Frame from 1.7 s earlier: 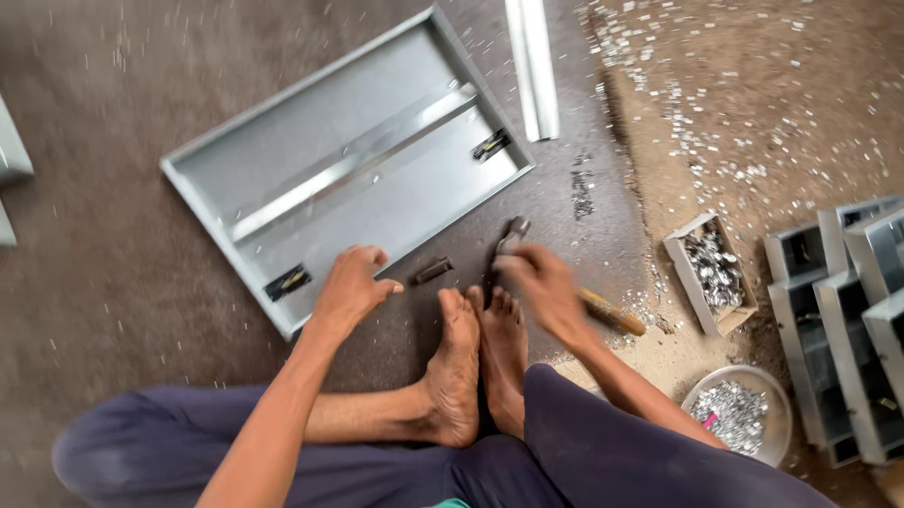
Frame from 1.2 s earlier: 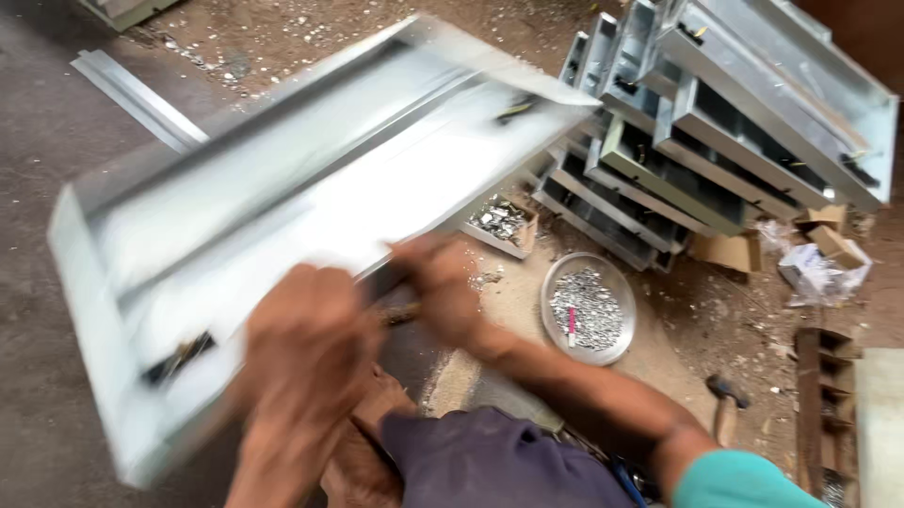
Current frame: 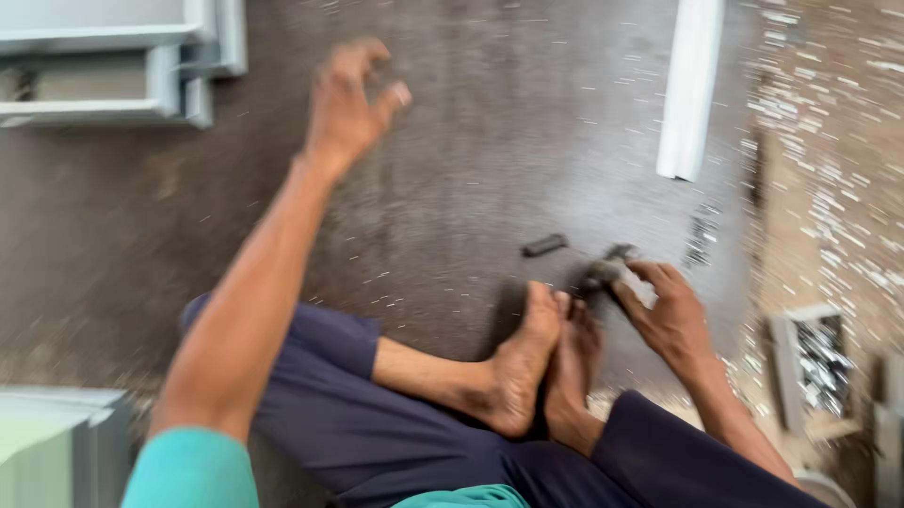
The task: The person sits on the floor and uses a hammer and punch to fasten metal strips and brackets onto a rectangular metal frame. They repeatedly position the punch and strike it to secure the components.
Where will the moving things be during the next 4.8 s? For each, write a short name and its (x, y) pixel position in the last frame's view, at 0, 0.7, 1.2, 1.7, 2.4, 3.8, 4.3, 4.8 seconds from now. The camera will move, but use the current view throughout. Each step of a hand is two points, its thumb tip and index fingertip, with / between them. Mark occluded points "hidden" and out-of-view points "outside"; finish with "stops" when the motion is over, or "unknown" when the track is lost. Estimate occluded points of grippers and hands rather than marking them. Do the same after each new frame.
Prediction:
metal tray panel with two black latches: (92, 17) (336, 27) (443, 149) (471, 167) (471, 167) (408, 191) (407, 189) (403, 197)
long ribbed metal strip: (691, 78) (691, 78) (694, 109) (500, 185) (473, 186) (413, 206) (418, 206) (411, 213)
short steel punch: (544, 246) (697, 312) (704, 346) stops
left hand: (405, 89)/(385, 51) (352, 97)/(342, 99) (483, 245)/(486, 246) (400, 204)/(384, 170) (342, 205)/(343, 181) (295, 223)/(290, 184) (298, 212)/(294, 197) (299, 220)/(290, 198)
right hand: (628, 293)/(639, 266) (678, 308)/(689, 302) (682, 143)/(688, 144) (638, 207)/(618, 196) (581, 197)/(596, 167) (712, 210)/(713, 218) (692, 195)/(694, 189) (571, 197)/(578, 191)

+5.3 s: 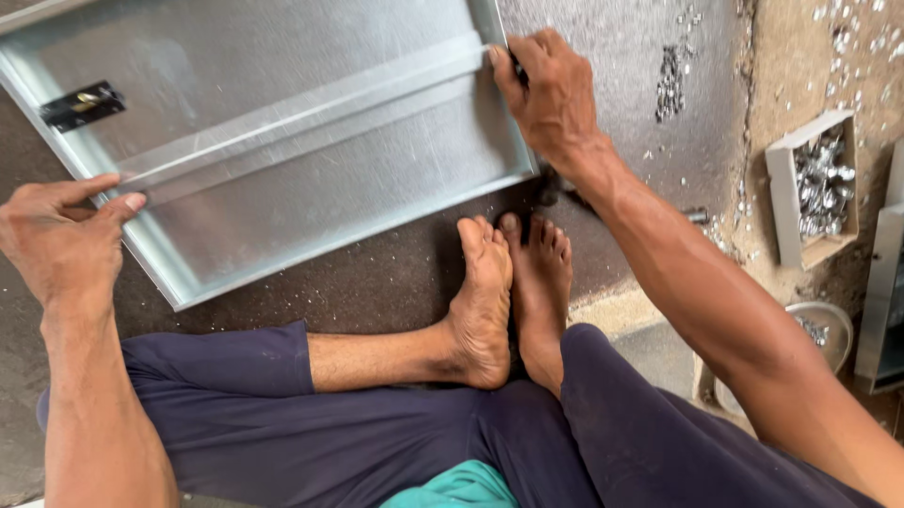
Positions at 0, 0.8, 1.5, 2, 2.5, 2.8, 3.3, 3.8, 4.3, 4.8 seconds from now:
metal tray panel with two black latches: (268, 124) (284, 121) (284, 121) (284, 121) (284, 121) (284, 121) (284, 121) (274, 104) (299, 107) (288, 118)
wooden-handled ball-peen hammer: (582, 200) (582, 200) (585, 159) (733, 70) (791, 48) (564, 106) (578, 119) (645, 237) stops
short steel punch: (694, 217) (561, 94) outside (468, 11) (459, 4) (465, 18) (464, 10) (34, 140) (102, 203) (103, 206)
left hand: (145, 210)/(113, 187) (690, 221)/(697, 211) outside (472, 32)/(468, 0) (475, 34)/(467, 8) (474, 36)/(473, 14) (463, 12)/outside (109, 124)/(84, 127) (152, 205)/(128, 177) (147, 207)/(127, 194)
right hand: (493, 53)/(505, 50) (632, 271)/(661, 247) (614, 226)/(607, 236) (723, 132)/(683, 158) (729, 160)/(690, 180) (601, 179)/(590, 183) (595, 198)/(598, 224) (690, 77)/(692, 85) outside/(696, 8) (520, 35)/outside

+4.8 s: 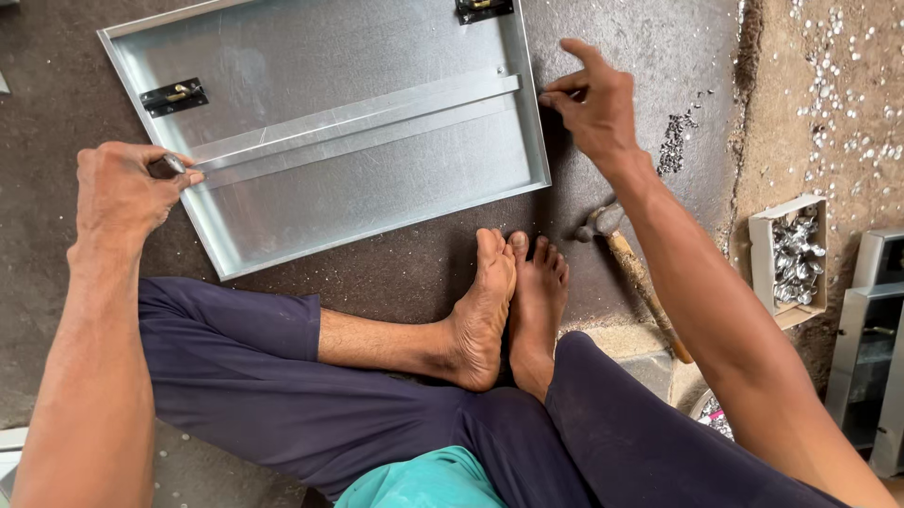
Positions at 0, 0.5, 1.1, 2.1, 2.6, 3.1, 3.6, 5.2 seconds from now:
metal tray panel with two black latches: (336, 124) (367, 112) (374, 111) (374, 111) (374, 111) (384, 107) (396, 66) (408, 71)
long ribbed metal strip: (353, 128) (391, 120) (402, 119) (402, 119) (402, 119) (402, 124) (414, 62) (432, 70)
wooden-handled ball-peen hammer: (638, 282) (638, 282) (635, 273) (733, 250) (581, 157) (642, 274) (642, 274) (564, 132)
short steel punch: (167, 167) (212, 162) hidden (554, 97) (502, 9) (394, 212) (407, 166) (453, 27)
left hand: (200, 177)/(186, 162) (239, 175)/(231, 160) (369, 95)/(370, 87) (555, 113)/(559, 94) (517, 20)/(500, 14) (425, 219)/(406, 192) (434, 187)/(404, 166) (468, 34)/(450, 24)
right hand: (552, 89)/(566, 54) (564, 116)/(575, 121) (635, 317)/(664, 308) (693, 257)/(666, 268) (633, 241)/(619, 250) (674, 243)/(679, 231) (726, 118)/(716, 122) (579, 214)/(575, 211)

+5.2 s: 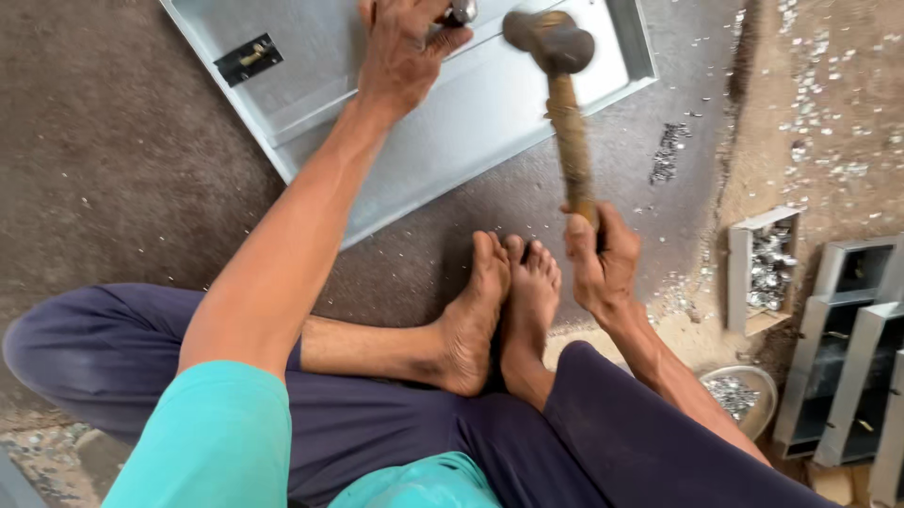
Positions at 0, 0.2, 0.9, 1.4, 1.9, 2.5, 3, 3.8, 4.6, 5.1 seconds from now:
metal tray panel with two black latches: (417, 68) (417, 68) (417, 68) (417, 68) (417, 68) (417, 68) outside (315, 79) (300, 106) (330, 103)
long ribbed metal strip: (435, 59) (435, 59) (435, 59) (435, 59) (435, 59) (435, 59) (398, 69) (340, 85) (318, 108) (351, 102)
wooden-handled ball-peen hammer: (568, 134) (526, 142) (726, 106) outside outside (628, 269) (650, 273) stops
short steel punch: (458, 13) (445, 14) outside outside outside (504, 128) outside (369, 194) (345, 218) (376, 206)
left hand: (473, 22)/(455, 9) (465, 34)/(448, 14) (438, 14)/outside outside outside (517, 128)/(489, 129) outside (414, 220)/(367, 203) (394, 242)/(350, 220) (422, 234)/(379, 210)
right hand: (579, 219)/(572, 215) (545, 216)/(553, 240) (679, 187)/(651, 206) (719, 189)/(666, 199) (820, 145)/(737, 135) (633, 305)/(648, 304) (642, 106)/(669, 80) (696, 111)/(704, 109) (500, 108)/(509, 120) (536, 150)/(551, 158)

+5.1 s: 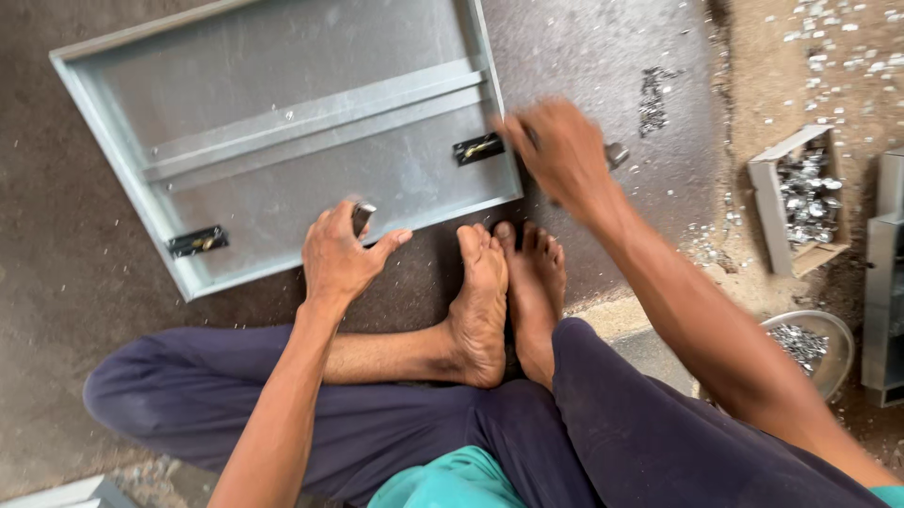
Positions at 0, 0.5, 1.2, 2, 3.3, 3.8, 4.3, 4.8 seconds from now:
metal tray panel with two black latches: (299, 133) (289, 132) (289, 132) (289, 132) (287, 113) (333, 109) stops
long ribbed metal strip: (314, 127) (300, 129) (300, 129) (300, 129) (302, 113) (348, 112) stops
wooden-handled ball-peen hammer: (616, 176) (631, 206) (895, 171) (708, 82) (645, 246) (645, 246) (644, 258) (567, 115)
short steel punch: (360, 219) outside (473, 60) (458, 24) (442, 175) (511, 160) (471, 126) (493, 7)
left hand: (409, 236)/(365, 222) (449, 4)/outside (477, 74)/(471, 50) (468, 48)/(460, 29) (475, 197)/(443, 180) (518, 182)/(500, 164) (508, 127)/(481, 112) (501, 29)/(497, 0)
right hand: (502, 128)/(523, 132) (650, 266)/(655, 270) (748, 188)/(698, 200) (685, 160)/(659, 188) (627, 17)/(626, 16) (623, 140)/(628, 121) (673, 315)/(690, 305) (594, 201)/(592, 223)

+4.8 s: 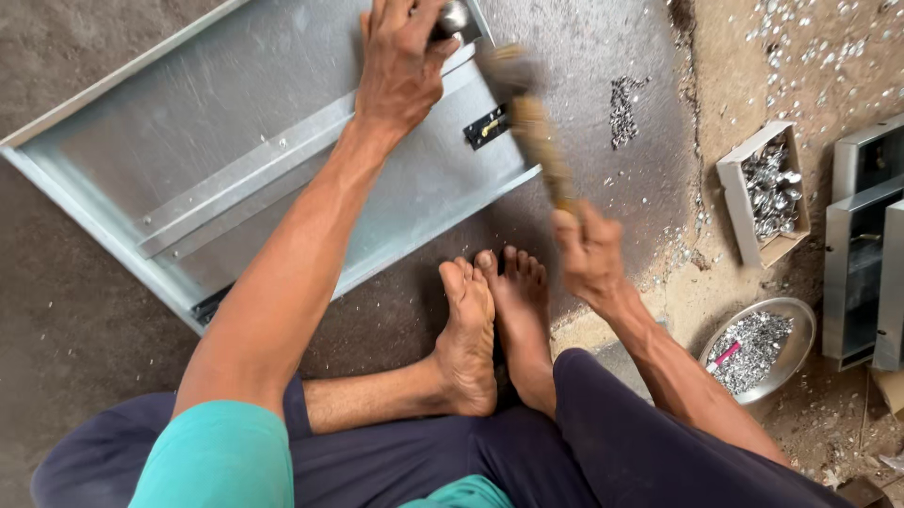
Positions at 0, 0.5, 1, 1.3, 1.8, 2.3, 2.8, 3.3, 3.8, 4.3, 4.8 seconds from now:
metal tray panel with two black latches: (282, 144) (282, 144) (282, 144) (282, 144) (286, 127) (330, 93) (328, 111) (359, 132) (337, 117) stops
long ribbed metal strip: (304, 152) (304, 152) (304, 152) (304, 152) (307, 127) (271, 110) (301, 108) (325, 123) (323, 102) (319, 102) (338, 93)
wooden-handled ball-peen hammer: (538, 141) (856, 239) (826, 210) (597, 238) (624, 282) (624, 282) (624, 282) (598, 210) (449, 153) (435, 160) (501, 133)
short steel punch: (448, 21) (477, 68) (426, 31) (388, 5) (325, 271) (233, 208) (319, 211) (367, 213) (370, 212) (354, 212) (341, 75)
left hand: (457, 44)/(451, 15) (481, 89)/(482, 62) outside/(378, 8) outside (361, 274)/(323, 266) (324, 225)/(256, 218) (393, 226)/(330, 218) (417, 224)/(365, 227) (417, 224)/(366, 224) (399, 218)/(354, 218) (338, 88)/(338, 58)
right hand: (570, 217)/(568, 235) (742, 221)/(681, 228) (682, 158)/(638, 181) (609, 287)/(607, 287) (653, 78)/(650, 67) (449, 166)/(466, 129) (517, 202)/(525, 167) (625, 265)/(623, 260) (515, 205)/(514, 221) (500, 202)/(507, 223) (559, 193)/(546, 216)

